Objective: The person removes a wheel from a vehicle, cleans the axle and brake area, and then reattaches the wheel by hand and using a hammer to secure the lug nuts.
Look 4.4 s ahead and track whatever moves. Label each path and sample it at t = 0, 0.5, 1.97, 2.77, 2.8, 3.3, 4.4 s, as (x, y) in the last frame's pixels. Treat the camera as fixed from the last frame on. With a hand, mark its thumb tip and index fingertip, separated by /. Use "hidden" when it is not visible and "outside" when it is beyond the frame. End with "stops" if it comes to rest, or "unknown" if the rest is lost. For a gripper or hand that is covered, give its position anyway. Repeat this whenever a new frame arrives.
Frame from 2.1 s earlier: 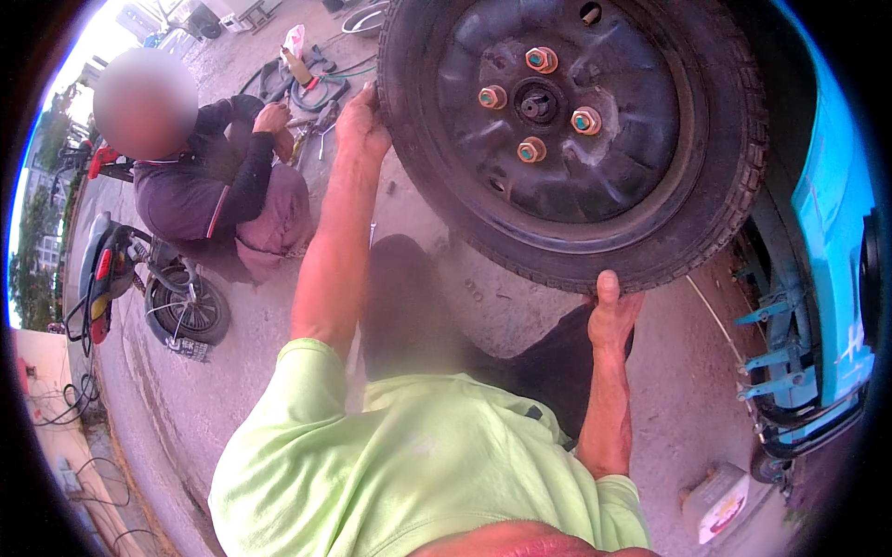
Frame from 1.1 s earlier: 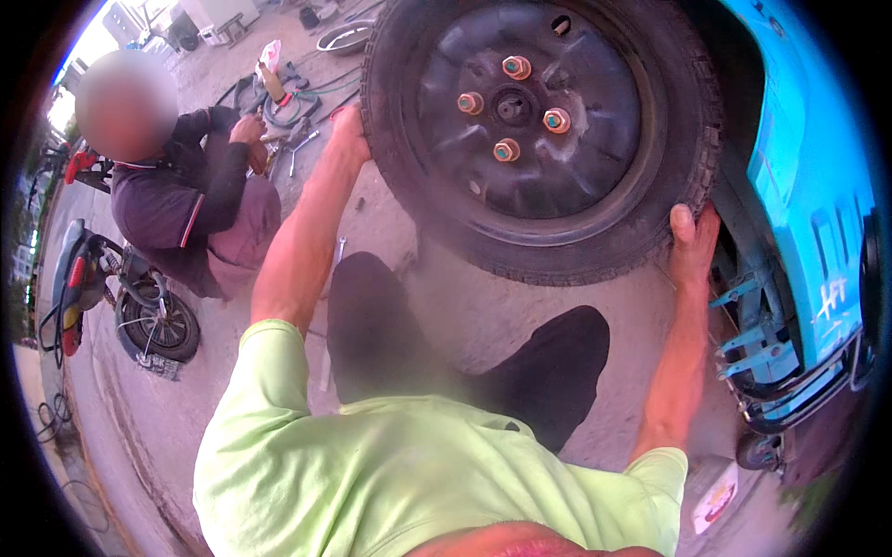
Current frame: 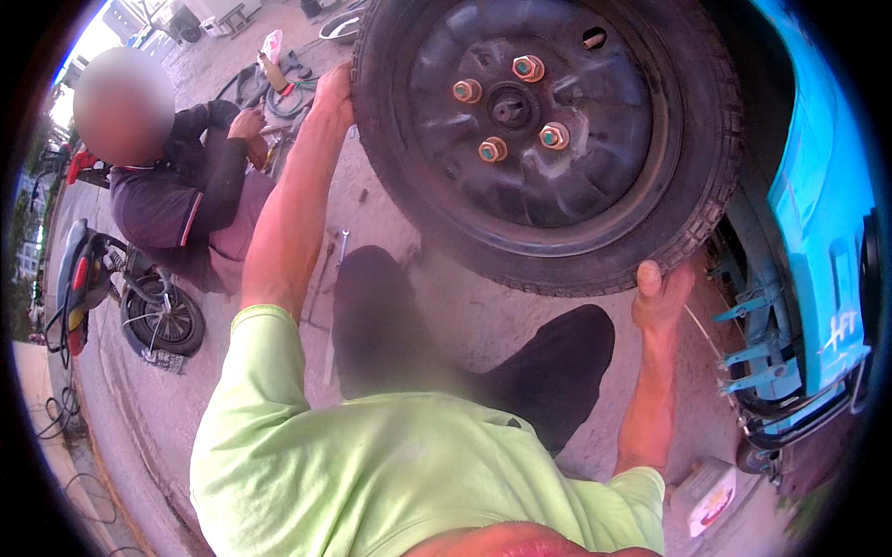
black steel wheel with tire: (513, 109) (511, 107) (512, 108) (523, 111) (523, 111) (539, 111) (531, 114)
left hand: (359, 63)/(376, 60) (348, 64)/(363, 60) (341, 65)/(345, 68) (497, 115)/(496, 97) (498, 115)/(496, 97) (505, 113)/(496, 98) (433, 91)/(422, 86)
right hand: (649, 268)/(665, 218) (654, 261)/(670, 218) (634, 260)/(656, 234) (632, 263)/(657, 229) (631, 263)/(658, 227) (625, 267)/(654, 220) (634, 271)/(652, 216)

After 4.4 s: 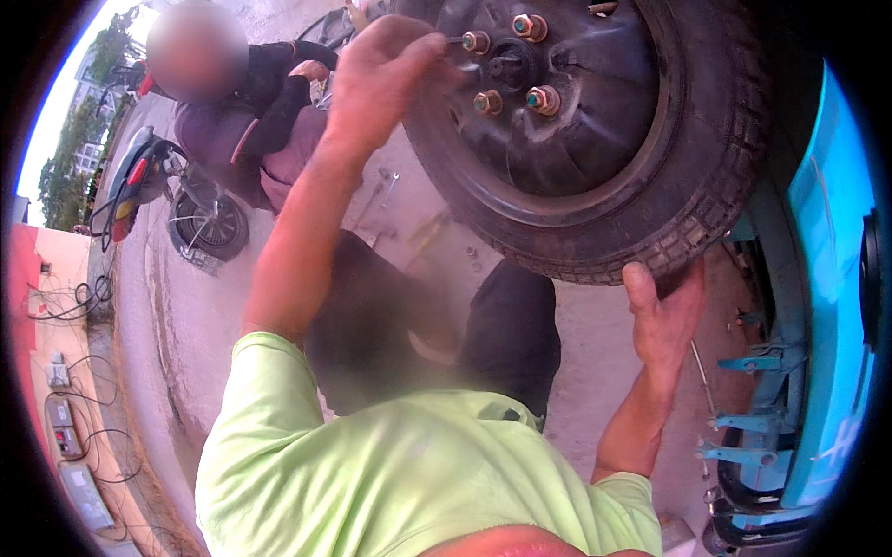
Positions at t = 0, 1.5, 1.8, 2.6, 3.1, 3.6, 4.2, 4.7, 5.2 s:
black steel wheel with tire: (519, 67) (543, 75) (538, 77) (543, 71) (511, 67) (511, 67) (549, 84) (515, 65) (489, 56)
claw hammer: (319, 278) (319, 278) (319, 278) (319, 278) (319, 278) (319, 278) (376, 252) (363, 264) (375, 148)
left hand: (437, 43)/(436, 40) (412, 62)/(445, 61) (408, 61)/(441, 61) (415, 77)/(440, 76) (368, 141)/(384, 131) (412, 261)/(418, 243) (379, 275)/(368, 264) (370, 267)/(372, 268) (382, 190)/(386, 176)
right hand: (627, 266)/(674, 218) (762, 281)/(771, 233) (743, 268)/(761, 226) (785, 260)/(785, 233) (708, 342)/(691, 311) (495, 289)/(482, 294) (598, 311)/(614, 301) (578, 287)/(589, 278) (553, 265)/(575, 267)

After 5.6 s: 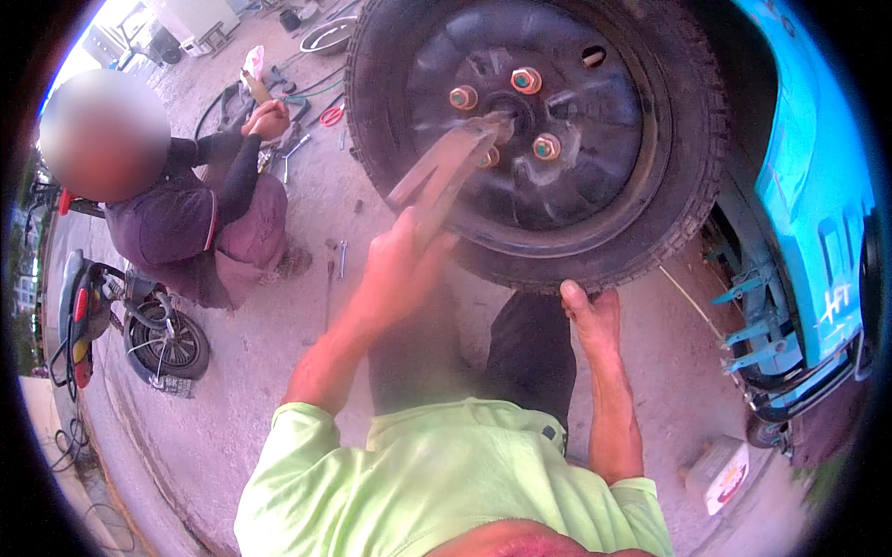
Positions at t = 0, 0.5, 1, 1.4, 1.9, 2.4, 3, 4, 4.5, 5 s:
claw hammer: (440, 195) (446, 189) (379, 224) (362, 310) hidden hidden hidden hidden hidden hidden
small metal axle key: hidden hidden hidden hidden hidden hidden hidden (527, 308) (509, 247) (478, 175)
left hand: (444, 233)/(434, 218) (451, 236)/(442, 223) (399, 257)/(395, 259) (370, 333)/(358, 331) (349, 131)/(377, 128) (356, 126)/(388, 116) (353, 122)/(382, 113) (477, 282)/(486, 263) (496, 261)/(493, 229) (457, 189)/(461, 170)
right hand: (564, 286)/(570, 269) (565, 285)/(570, 267) (570, 291)/(578, 269) (624, 273)/(639, 252) (673, 229)/(685, 211) (678, 230)/(684, 203) (674, 245)/(681, 218) (535, 299)/(522, 288) (526, 239)/(510, 230) (621, 208)/(628, 175)

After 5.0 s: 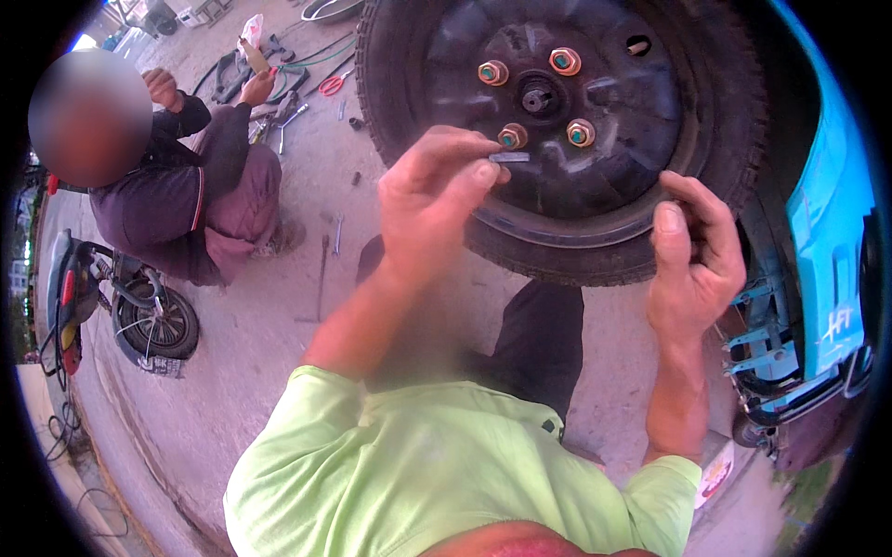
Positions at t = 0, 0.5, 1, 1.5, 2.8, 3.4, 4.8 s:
black steel wheel with tire: (538, 100) (539, 100) (546, 101) (565, 107) (596, 117) (559, 108) (544, 102)
small metal axle key: (509, 157) (510, 133) (505, 106) (535, 93) hidden hidden (567, 98)
left hand: (484, 171)/(490, 150) (484, 114)/(490, 107) (494, 111)/(498, 99) (518, 99)/(519, 82) (524, 98)/(526, 80) (520, 98)/(512, 84) (350, 315)/(348, 317)
right hand: (659, 210)/(667, 177) (675, 199)/(683, 177) (671, 199)/(682, 181) (670, 199)/(681, 184) (667, 207)/(684, 197) (698, 244)/(719, 227) (590, 135)/(583, 97)

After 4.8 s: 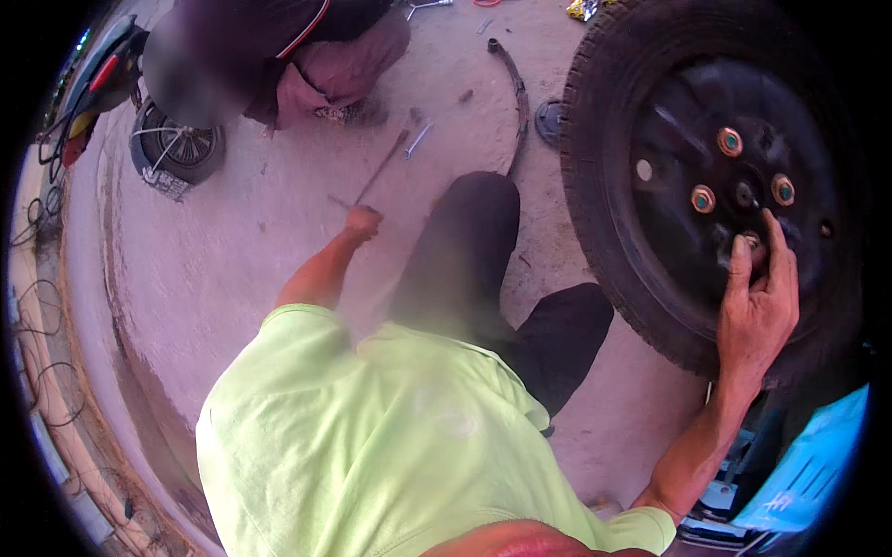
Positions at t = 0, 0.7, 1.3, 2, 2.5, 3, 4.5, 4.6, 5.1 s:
black steel wheel with tire: (742, 192) (743, 191) (743, 191) (743, 191) (743, 191) (743, 190) (717, 168) stops
claw hammer: hidden hidden hidden (660, 194) (658, 198) (673, 177) (651, 172) (647, 171) (663, 169)
left hand: (380, 218)/(378, 218) (398, 261)/(396, 258) (385, 223)/(378, 225) (623, 227)/(613, 227) (632, 225)/(614, 223) (636, 210)/(618, 205) (626, 204)/(612, 206) (627, 202)/(611, 204) (635, 199)/(614, 203)
right hand: (753, 247)/(769, 216) (736, 243)/(758, 216) (728, 260)/(755, 210) (706, 269)/(752, 209) (708, 265)/(750, 214) (727, 381)/(758, 371) (699, 366)/(703, 340) stops

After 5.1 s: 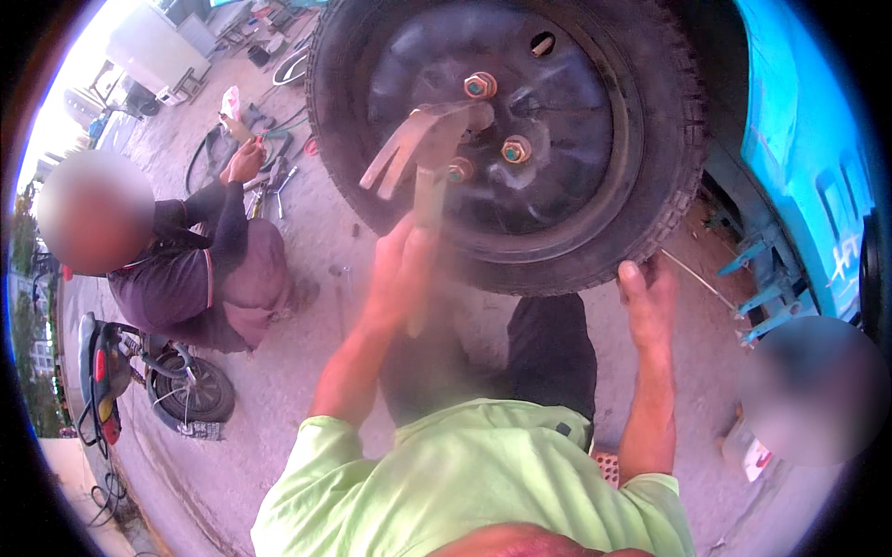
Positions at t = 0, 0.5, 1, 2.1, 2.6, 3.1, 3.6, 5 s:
black steel wheel with tire: (477, 125) (473, 127) (467, 127) (468, 126) (469, 129) (468, 127) (533, 104) (656, 81)
claw hammer: (431, 181) (427, 197) (419, 201) (368, 208) (431, 162) (317, 262) (368, 369) hidden
left hand: (417, 228)/(436, 233) (433, 244)/(444, 242) (448, 245)/(452, 239) (409, 232)/(401, 215) (455, 176)/(436, 159) (350, 257)/(342, 255) (375, 376)/(363, 375) (445, 345)/(438, 343)
right hand: (623, 264)/(631, 236) (627, 264)/(632, 233) (627, 265)/(631, 230) (629, 261)/(631, 229) (628, 262)/(631, 230) (629, 265)/(635, 226) (742, 202)/(730, 180) (755, 158)/(769, 158)

